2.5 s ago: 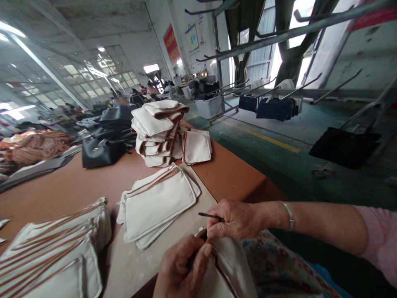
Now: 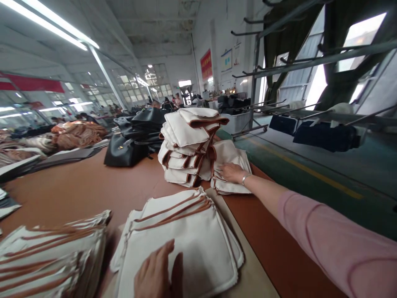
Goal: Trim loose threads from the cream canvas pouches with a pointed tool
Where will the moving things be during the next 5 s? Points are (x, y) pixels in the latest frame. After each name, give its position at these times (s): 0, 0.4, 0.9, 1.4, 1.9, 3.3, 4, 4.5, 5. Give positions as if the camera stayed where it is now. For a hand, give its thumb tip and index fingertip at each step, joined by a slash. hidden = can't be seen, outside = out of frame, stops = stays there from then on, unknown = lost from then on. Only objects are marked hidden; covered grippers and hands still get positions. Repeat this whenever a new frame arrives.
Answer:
thin dark pointed tool: hidden hidden (220, 193) (220, 213) (220, 235) outside outside hidden hidden
cream canvas pouch with brown trim: (183, 251) (182, 258) (180, 290) outside outside hidden hidden hidden hidden
cream canvas pouch with brown trim: (169, 216) (169, 216) (169, 216) (167, 261) (165, 271) outside outside hidden hidden
left hand: (176, 256)/(172, 242) (193, 228)/(193, 218) (200, 273)/(208, 262) outside outside unknown
right hand: (220, 173)/(220, 168) (222, 174)/(223, 170) (218, 203)/(217, 205) (218, 250)/(217, 239) (222, 263)/(216, 257) outside outside unknown

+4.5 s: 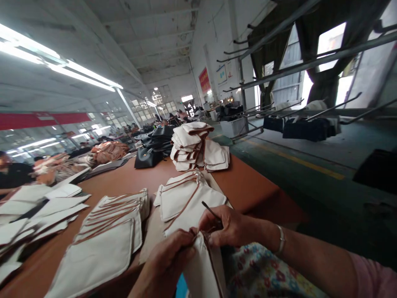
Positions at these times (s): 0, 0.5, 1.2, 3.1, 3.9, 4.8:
thin dark pointed tool: (212, 212) (217, 231) (217, 226) (234, 271) (223, 235) (230, 228)
cream canvas pouch with brown trim: (203, 269) outside (222, 285) (223, 290) (228, 287) (231, 293)
left hand: (194, 249)/(194, 257) (209, 266)/(207, 276) (206, 262)/(210, 271) unknown
right hand: (209, 245)/(201, 235) (215, 257)/(216, 259) (213, 251)/(216, 253) (226, 266)/(222, 271) (223, 272)/(226, 270) (228, 261)/(229, 263)

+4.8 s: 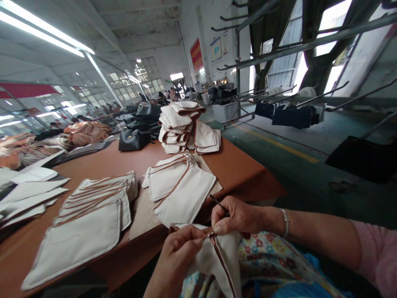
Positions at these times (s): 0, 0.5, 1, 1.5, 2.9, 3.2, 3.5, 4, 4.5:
thin dark pointed tool: (219, 204) (215, 208) (212, 212) (216, 215) (208, 215) (209, 214) (220, 233) (247, 279) (225, 198)
cream canvas pouch with brown trim: (217, 261) (222, 261) (227, 266) (224, 267) (229, 267) (225, 265) (226, 270) (223, 277) (221, 263)
left hand: (205, 241)/(204, 249) (199, 243)/(207, 240) (203, 241)/(208, 249) (210, 242)/(209, 247) unknown
right hand: (215, 234)/(216, 235) (214, 246)/(210, 242) (218, 248)/(214, 247) (221, 256)/(217, 248) (214, 231)/(213, 233) (212, 230)/(212, 230) (216, 239)/(215, 238) (234, 258)/(223, 253) (220, 218)/(216, 223)

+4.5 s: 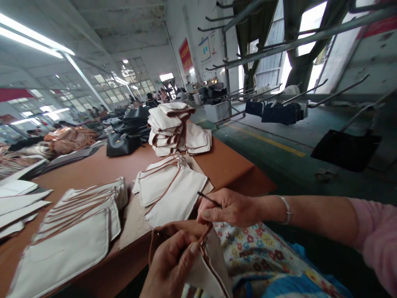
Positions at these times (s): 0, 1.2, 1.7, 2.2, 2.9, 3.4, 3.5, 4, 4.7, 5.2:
thin dark pointed tool: (210, 199) (203, 193) (197, 196) (192, 198) (184, 211) (183, 212) (183, 212) (186, 213) (187, 209) (203, 257)
cream canvas pouch with brown trim: (205, 265) (188, 223) (183, 234) (179, 246) (186, 258) (190, 259) (190, 260) (193, 261) (195, 258) (192, 266)
right hand: (203, 220)/(201, 224) (203, 215)/(204, 216) unknown

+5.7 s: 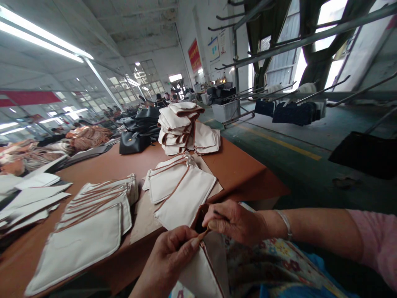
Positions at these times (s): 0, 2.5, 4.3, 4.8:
cream canvas pouch with brown trim: (205, 267) (196, 107) (205, 135) (205, 135)
cream canvas pouch with brown trim: (185, 197) (185, 201) (197, 206) (195, 229)
left hand: (203, 239)/(198, 251) (167, 206)/(166, 200) (184, 209)/(188, 205) (182, 229)/(185, 223)
right hand: (211, 225)/(206, 230) (196, 121)/(197, 114) unknown

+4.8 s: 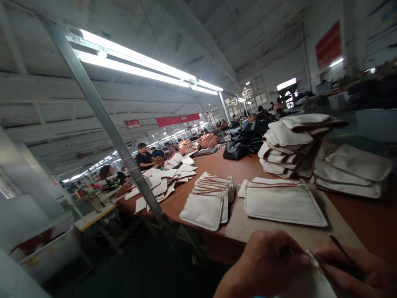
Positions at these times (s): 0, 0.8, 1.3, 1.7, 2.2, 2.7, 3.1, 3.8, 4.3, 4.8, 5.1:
thin dark pointed tool: hidden (338, 257) (333, 251) (319, 248) (331, 250) (337, 254) (332, 261) (335, 262) (342, 280) (340, 262) hidden
cream canvas pouch with brown trim: (316, 280) outside outside outside outside outside outside outside outside outside outside
left hand: (311, 266)/(311, 263) (301, 263)/(304, 282) (309, 271)/(303, 278) (311, 269)/(310, 280) (299, 259)/(301, 274) (303, 276)/(313, 276) (302, 272)/(306, 283) (314, 281)/(316, 286) (321, 268)/(319, 290) (336, 293)/outside outside

